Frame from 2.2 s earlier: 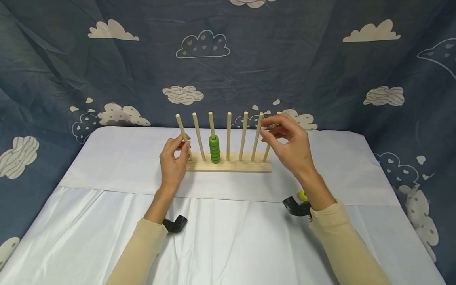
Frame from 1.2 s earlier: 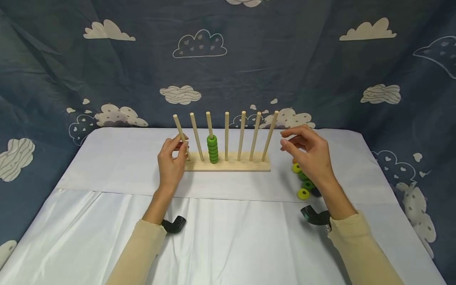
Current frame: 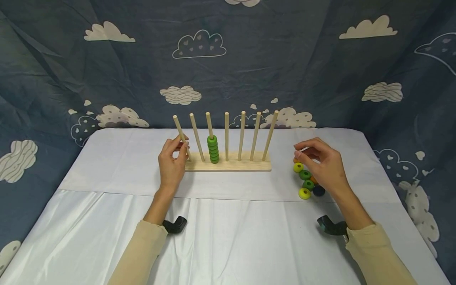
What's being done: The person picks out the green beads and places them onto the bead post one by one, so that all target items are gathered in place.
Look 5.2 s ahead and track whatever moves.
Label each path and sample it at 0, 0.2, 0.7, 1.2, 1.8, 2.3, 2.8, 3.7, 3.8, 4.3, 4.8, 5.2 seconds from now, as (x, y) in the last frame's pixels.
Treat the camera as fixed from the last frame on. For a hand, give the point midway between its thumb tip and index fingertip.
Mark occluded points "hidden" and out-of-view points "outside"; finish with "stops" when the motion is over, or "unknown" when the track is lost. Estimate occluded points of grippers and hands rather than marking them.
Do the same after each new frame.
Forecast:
green wooden bead: (305, 175) (305, 175) (305, 175) (305, 175) (305, 175) (305, 175) (304, 174) (307, 167) (308, 164) (305, 157) (298, 156) (291, 153)
left hand: (199, 141) (199, 141) (199, 141) (199, 140) (197, 141) (199, 140) (199, 141) (199, 140) (199, 140) (199, 139) (196, 132) (194, 126)
right hand: (304, 150) (305, 152) (309, 155) (313, 161) (315, 167) (314, 171) (312, 172) (317, 161) (317, 160) (314, 155) (306, 156) (298, 152)

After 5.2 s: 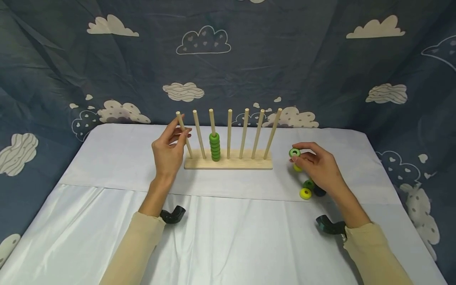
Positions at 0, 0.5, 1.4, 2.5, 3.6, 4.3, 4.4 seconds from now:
green wooden bead: (294, 153) (283, 152) (274, 144) (260, 138) (241, 133) (230, 129) (229, 128)
right hand: (301, 152) (290, 152) (282, 145) (270, 139) (252, 134) (241, 130) (240, 129)

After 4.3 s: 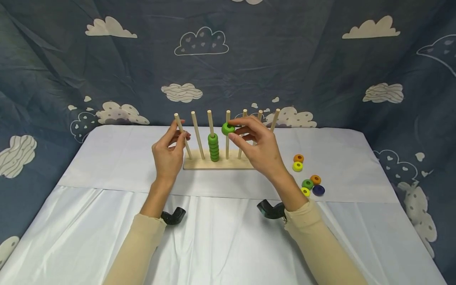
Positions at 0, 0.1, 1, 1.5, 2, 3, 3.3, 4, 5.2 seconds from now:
green wooden bead: (228, 129) (227, 128) (220, 119) (215, 114) (212, 110) (209, 112) (210, 118) (212, 132) (212, 132)
right hand: (239, 130) (238, 129) (231, 121) (226, 115) (224, 114) (219, 115) (220, 117) (240, 123) (269, 141)

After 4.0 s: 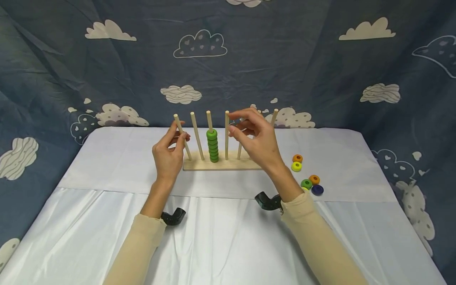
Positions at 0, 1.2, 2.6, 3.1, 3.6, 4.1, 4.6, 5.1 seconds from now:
right hand: (239, 124) (268, 141) (295, 157) (302, 159) (307, 164) (311, 176) (312, 181) (312, 184)

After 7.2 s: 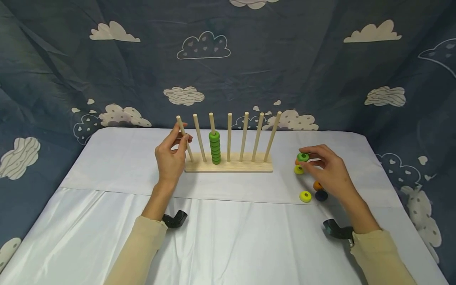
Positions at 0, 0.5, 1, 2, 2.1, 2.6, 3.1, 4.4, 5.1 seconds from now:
green wooden bead: (303, 157) (295, 156) (288, 155) (270, 151) (269, 150) (262, 150) (255, 150) (233, 133) (224, 127)
right hand: (308, 157) (302, 155) (295, 154) (279, 151) (278, 151) (271, 151) (264, 150) (244, 135) (234, 129)

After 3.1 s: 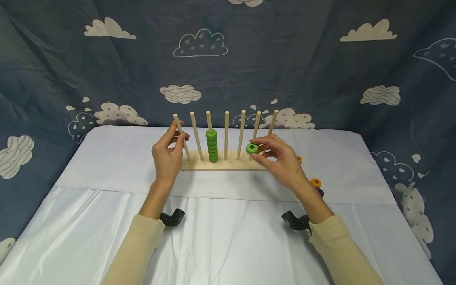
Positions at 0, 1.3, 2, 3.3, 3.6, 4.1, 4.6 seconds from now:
green wooden bead: (252, 149) (230, 132) (221, 125) (212, 113) (210, 112) (209, 112) (210, 128)
right hand: (261, 149) (241, 133) (231, 127) (223, 115) (220, 114) (219, 115) unknown

